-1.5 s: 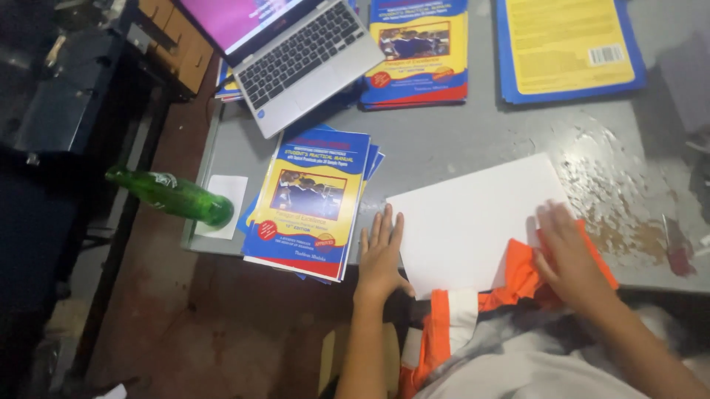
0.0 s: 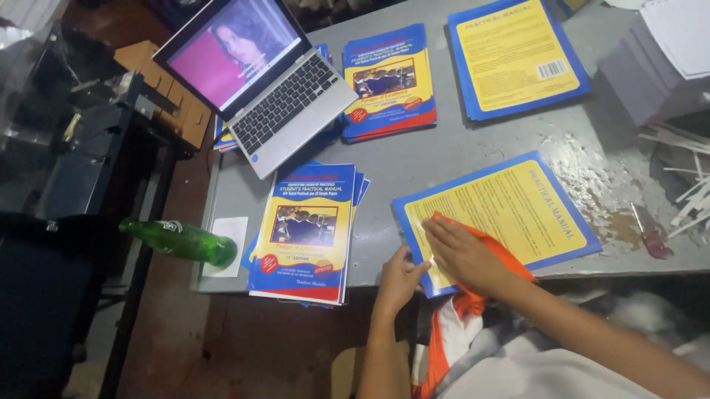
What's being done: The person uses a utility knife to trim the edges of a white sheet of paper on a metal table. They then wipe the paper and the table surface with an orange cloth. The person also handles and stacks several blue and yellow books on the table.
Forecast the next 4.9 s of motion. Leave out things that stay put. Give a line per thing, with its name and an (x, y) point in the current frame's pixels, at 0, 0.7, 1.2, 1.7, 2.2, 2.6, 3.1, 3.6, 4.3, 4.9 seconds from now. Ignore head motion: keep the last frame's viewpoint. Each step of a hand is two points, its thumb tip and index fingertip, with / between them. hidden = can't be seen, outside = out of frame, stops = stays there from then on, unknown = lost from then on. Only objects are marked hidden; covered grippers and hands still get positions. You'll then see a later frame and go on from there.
orange cloth with white stripes: (472, 283) (521, 292) (526, 282) (529, 280) (527, 280) (524, 281) (516, 291) (508, 303) (512, 304) (504, 305)
blue and yellow back cover sheet with barcode: (496, 222) (366, 192) (517, 58) (530, 54) (532, 50) (527, 47) (491, 82) stops
blue, yellow and red front cover sheet: (303, 231) (303, 231) (303, 231) (303, 231) (303, 231) (303, 231) (303, 231) (303, 231) (291, 242) (290, 243)
left hand: (433, 261)/(418, 250) (344, 266)/(319, 254) (537, 130)/(521, 119) (568, 110)/(569, 117) (548, 103)/(563, 114) (557, 94)/(565, 119) (293, 259)/(279, 255) (271, 278)/(243, 281) (257, 283)/(242, 280) (242, 282)/(237, 282)
right hand: (442, 249)/(427, 231) (545, 250)/(539, 216) (541, 253)/(533, 228) (544, 254)/(535, 228) (547, 252)/(536, 227) (546, 255)/(534, 228) (548, 247)/(529, 224) stops

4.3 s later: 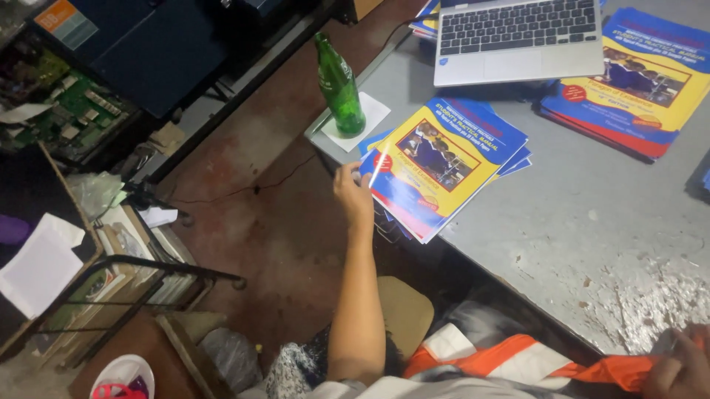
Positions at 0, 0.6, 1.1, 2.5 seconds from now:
orange cloth with white stripes: (571, 371) (570, 367) (598, 368) (594, 326)
blue, yellow and red front cover sheet: (440, 166) (438, 167) (416, 160) (635, 267)
left hand: (368, 176)/(361, 165) (359, 167)/(356, 163) (333, 170)/(334, 161) (531, 270)/(540, 237)
right hand: (679, 359)/(672, 330) (682, 360)/(678, 329) (678, 358)/(693, 336) (552, 307)/(547, 273)

